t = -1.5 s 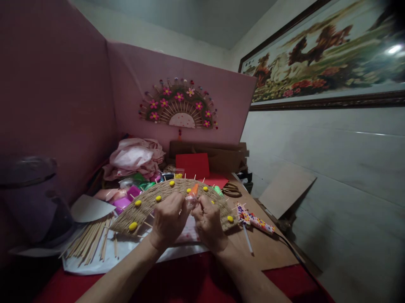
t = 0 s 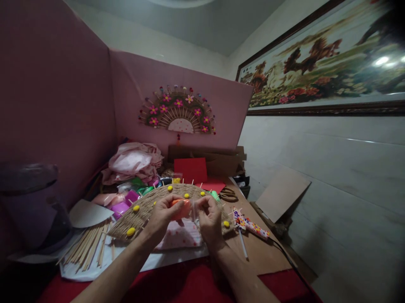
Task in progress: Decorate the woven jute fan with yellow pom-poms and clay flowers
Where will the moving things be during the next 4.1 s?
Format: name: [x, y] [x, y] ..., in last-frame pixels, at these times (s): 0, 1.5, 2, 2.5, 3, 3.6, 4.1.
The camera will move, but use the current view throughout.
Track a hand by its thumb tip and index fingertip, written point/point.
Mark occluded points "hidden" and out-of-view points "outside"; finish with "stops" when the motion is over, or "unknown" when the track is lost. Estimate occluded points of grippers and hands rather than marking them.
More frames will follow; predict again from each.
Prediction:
clear packet of orange clay: [183, 209] [179, 208] [176, 210] [176, 208] [178, 212] [177, 202] [178, 204]
left hand: [185, 201]/[186, 205] [178, 195]/[180, 202] [175, 194]/[179, 199] [174, 193]/[179, 197] [180, 196]/[182, 202] [183, 199]/[179, 200] [185, 204]/[179, 202]
right hand: [197, 204]/[198, 208] [187, 213]/[183, 207] [181, 216]/[184, 215] [182, 215]/[177, 203] [180, 219]/[177, 211] [184, 211]/[186, 218] [184, 212]/[185, 214]

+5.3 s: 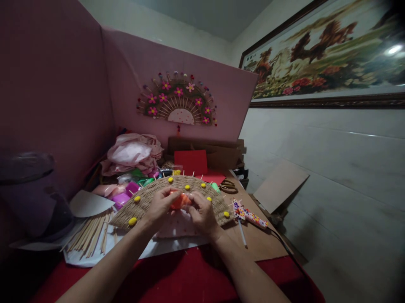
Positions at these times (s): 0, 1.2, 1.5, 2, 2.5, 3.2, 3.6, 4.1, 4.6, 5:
clear packet of orange clay: [179, 200] [172, 195] [174, 197] [177, 199] [177, 199] [178, 201] [172, 197] stops
small lump of orange clay: hidden [199, 190] [196, 193] [195, 198] [196, 201] [200, 196] [202, 194] [203, 198] [203, 199] [204, 195]
left hand: [183, 192]/[181, 195] [174, 186]/[169, 188] [177, 189]/[172, 189] [178, 192]/[174, 191] [178, 192]/[174, 193] [184, 195]/[179, 196] [176, 190]/[171, 190] stops
right hand: [185, 205]/[183, 203] [197, 193]/[197, 191] [196, 198]/[192, 186] [192, 194]/[190, 193] [188, 202]/[185, 198] [187, 202]/[184, 205] [203, 190]/[203, 189] [202, 188]/[200, 190] [200, 189]/[199, 187] [196, 190]/[195, 189]

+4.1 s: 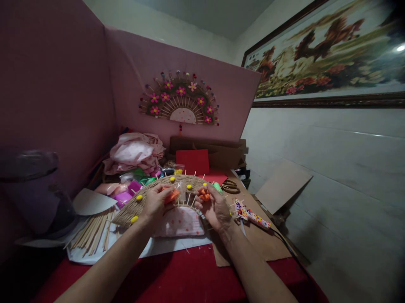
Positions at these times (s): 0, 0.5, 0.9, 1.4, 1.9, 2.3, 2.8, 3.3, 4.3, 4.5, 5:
clear packet of orange clay: [173, 196] [173, 195] [173, 195] [175, 194] [187, 202] [186, 206] [185, 209] stops
left hand: [176, 189]/[172, 189] [176, 188]/[171, 188] [177, 187]/[172, 187] [178, 184]/[175, 186] [188, 197]/[183, 194] [189, 193]/[188, 197] [190, 194]/[189, 197] [192, 194]/[190, 198] [188, 192]/[188, 197] [191, 194]/[190, 198] [190, 193]/[188, 200]
right hand: [205, 187]/[203, 189] [203, 188]/[201, 187] [199, 189]/[197, 188] [189, 196]/[189, 192] [198, 191]/[199, 198] [196, 192]/[197, 198] [191, 196]/[193, 200] stops

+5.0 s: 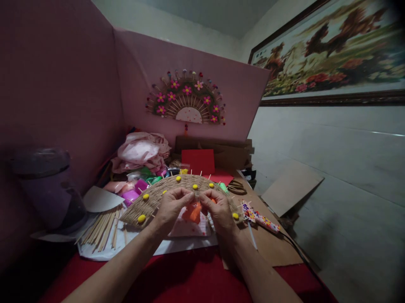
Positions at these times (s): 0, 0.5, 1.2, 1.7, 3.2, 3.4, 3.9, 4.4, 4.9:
clear packet of orange clay: [193, 210] [195, 206] [162, 186] [143, 174] [183, 212] stops
small lump of orange clay: [213, 201] [209, 198] [203, 194] hidden hidden hidden hidden hidden hidden
right hand: [200, 195]/[201, 202] [206, 191]/[205, 200] [208, 188]/[205, 186] unknown

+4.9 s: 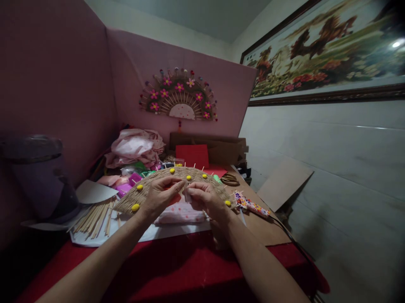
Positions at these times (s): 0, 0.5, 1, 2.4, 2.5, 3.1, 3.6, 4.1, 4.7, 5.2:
clear packet of orange clay: [177, 196] [177, 198] [188, 179] [182, 181] [179, 180] [180, 183] [176, 184] stops
left hand: [186, 182]/[184, 184] [185, 183]/[185, 184] [189, 189]/[187, 195] [183, 192]/[181, 200] [185, 195]/[183, 205] [181, 179]/[181, 177] [180, 181]/[177, 180] [181, 182]/[178, 182] [179, 179]/[178, 183] [178, 177]/[176, 181]
right hand: [188, 191]/[188, 196] [188, 193]/[189, 195] [188, 192]/[186, 195] [190, 192]/[182, 181] [189, 191]/[180, 184] [189, 189]/[187, 178] [186, 187]/[183, 181] [181, 191]/[182, 180] [182, 191]/[179, 191] [186, 188]/[183, 189]

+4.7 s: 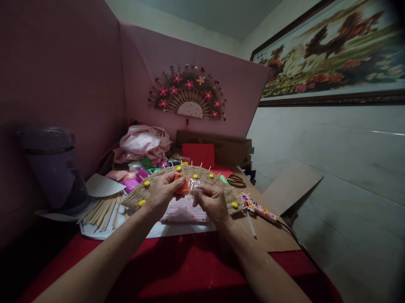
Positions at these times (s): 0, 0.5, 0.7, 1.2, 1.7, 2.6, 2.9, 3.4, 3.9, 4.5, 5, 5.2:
left hand: [188, 177]/[187, 182] [187, 175]/[184, 179] [186, 174]/[185, 182] [183, 172]/[186, 177] [182, 174]/[184, 176] [181, 174]/[181, 174] [181, 174]/[181, 174] [181, 173]/[181, 174] [182, 173]/[183, 174] [181, 173]/[183, 173] [181, 173]/[185, 172] [183, 174]/[187, 173]
right hand: [190, 190]/[186, 189] [194, 186]/[191, 187] [192, 187]/[188, 192] [194, 187]/[189, 190] [190, 189]/[186, 188] [191, 191]/[184, 184] [192, 192]/[182, 183] [191, 193]/[184, 179] [193, 193]/[184, 179] [190, 194]/[182, 179] stops

